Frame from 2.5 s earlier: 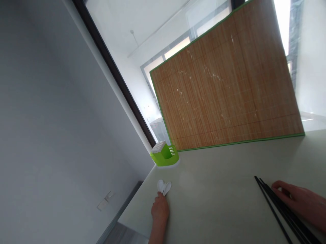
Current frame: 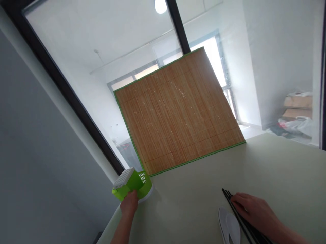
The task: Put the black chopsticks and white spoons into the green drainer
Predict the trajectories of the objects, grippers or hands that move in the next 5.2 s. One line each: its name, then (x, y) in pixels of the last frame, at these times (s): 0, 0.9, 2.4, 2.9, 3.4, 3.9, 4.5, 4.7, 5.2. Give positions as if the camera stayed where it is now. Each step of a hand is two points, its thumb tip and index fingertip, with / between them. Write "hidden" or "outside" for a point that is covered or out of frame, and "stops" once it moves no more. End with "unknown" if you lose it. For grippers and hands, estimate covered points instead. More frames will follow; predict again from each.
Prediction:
green plastic drainer: (133, 188) (179, 177) (205, 167) stops
black chopsticks: (243, 219) (243, 219) (243, 219) (249, 222) (247, 210) (244, 197) (233, 188) (232, 188) (232, 192)
left hand: (136, 197)/(136, 197) (189, 177)/(191, 178) (227, 201)/(223, 189) (233, 201)/(235, 195) (219, 190)/(225, 191) (216, 189)/(223, 191) (214, 188)/(217, 187) (216, 184)/(217, 178) (226, 181)/(228, 178)
right hand: (236, 201)/(232, 204) (236, 197)/(233, 199) (246, 213)/(236, 201) (254, 220)/(244, 207) unknown

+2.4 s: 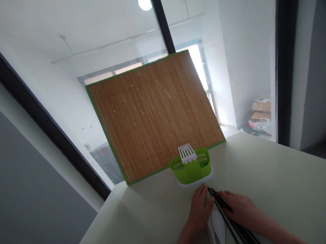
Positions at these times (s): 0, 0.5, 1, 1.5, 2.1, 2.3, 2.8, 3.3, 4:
black chopsticks: (230, 216) (232, 218) (230, 207) (228, 194) (218, 187) (217, 187) (217, 191) (159, 151) (178, 155)
black chopsticks: (230, 216) (230, 216) (230, 216) (230, 216) (230, 216) (230, 216) (230, 216) (230, 216) (243, 221)
left hand: (213, 200)/(208, 188) (218, 199)/(219, 193) (205, 190)/(210, 190) (202, 189)/(208, 190) (200, 189)/(203, 187) (203, 184)/(202, 178) (212, 180)/(213, 177) (157, 149)/(156, 146) (179, 150)/(179, 154)
right hand: (229, 208)/(220, 198) (236, 214)/(227, 203) unknown

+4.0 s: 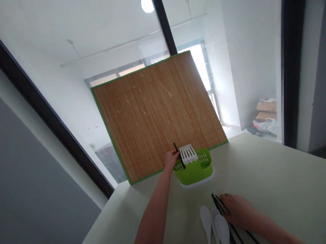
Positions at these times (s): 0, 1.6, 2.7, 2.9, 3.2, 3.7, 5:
black chopsticks: (239, 222) (244, 214) (222, 192) (223, 194) (222, 193) (205, 183) (178, 157)
left hand: (181, 150)/(180, 154) (176, 172)/(176, 167) (224, 193)/(228, 193) (222, 191)/(225, 190) (222, 191)/(225, 191) (208, 182)/(209, 179) (179, 155)/(179, 158)
right hand: (230, 212)/(224, 206) (227, 188)/(225, 189) (215, 180)/(215, 182) (214, 182)/(215, 183) (214, 183)/(216, 184) (221, 179)/(218, 172) (219, 188)/(217, 191)

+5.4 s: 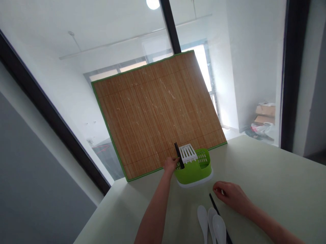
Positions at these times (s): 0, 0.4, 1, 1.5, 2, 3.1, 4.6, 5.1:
black chopsticks: (221, 220) (221, 220) (229, 206) (218, 182) (216, 185) (165, 146) (177, 156) (177, 156)
white spoon: (220, 230) (220, 230) (220, 230) (220, 230) (220, 230) (220, 230) (220, 230) (220, 237)
right hand: (218, 191)/(216, 193) (230, 220)/(225, 208) (232, 207)/(227, 203) (224, 186)/(219, 183) (217, 185)/(213, 185) (215, 191)/(211, 191) (214, 199)/(208, 197) (221, 223)/(219, 223)

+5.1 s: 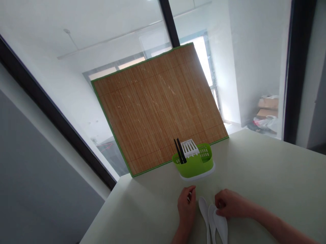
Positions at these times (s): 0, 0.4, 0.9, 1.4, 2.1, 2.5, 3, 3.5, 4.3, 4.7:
white spoon: (222, 224) (220, 209) (214, 186) (205, 180) (175, 154) stops
white spoon: (212, 220) (212, 220) (212, 220) (212, 220) (212, 220) (212, 220) (212, 220) (212, 218) (215, 187) (217, 187)
left hand: (193, 191)/(195, 188) (195, 192)/(198, 190) (197, 189)/(198, 185) (199, 179)/(200, 178) (170, 150)/(170, 152) (172, 153)/(172, 154) (167, 163)/(164, 159) (179, 180)/(178, 175) (201, 181)/(202, 177) (208, 180)/(209, 179)
right hand: (223, 212)/(221, 212) (217, 186)/(216, 189) (218, 175)/(210, 170) (215, 182)/(207, 174) (215, 186)/(210, 186) (214, 187)/(209, 187) (212, 193)/(216, 199) (218, 201)/(217, 205) (218, 178)/(215, 175) (220, 181)/(216, 177)

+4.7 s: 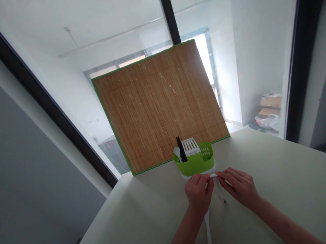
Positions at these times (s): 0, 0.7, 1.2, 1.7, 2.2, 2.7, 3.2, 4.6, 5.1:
white spoon: (219, 186) (172, 145) (178, 151) stops
white spoon: (207, 218) (207, 218) (207, 218) (207, 218) (207, 218) (207, 218) (205, 208) (197, 180) (173, 150)
left hand: (210, 179)/(210, 177) (161, 142)/(160, 142) (171, 146)/(170, 147) (174, 150)/(173, 153) (174, 155)/(174, 160) (193, 186)/(195, 191) (197, 192)/(198, 195) (183, 175)/(182, 175) (164, 147)/(162, 148)
right hand: (221, 179)/(217, 175) (223, 180)/(218, 177) (219, 183)/(216, 182) (217, 183)/(215, 184) (217, 187)/(215, 190) (215, 198)/(219, 205) (210, 205)/(212, 208) (209, 206)/(208, 205) (210, 210)/(208, 209)

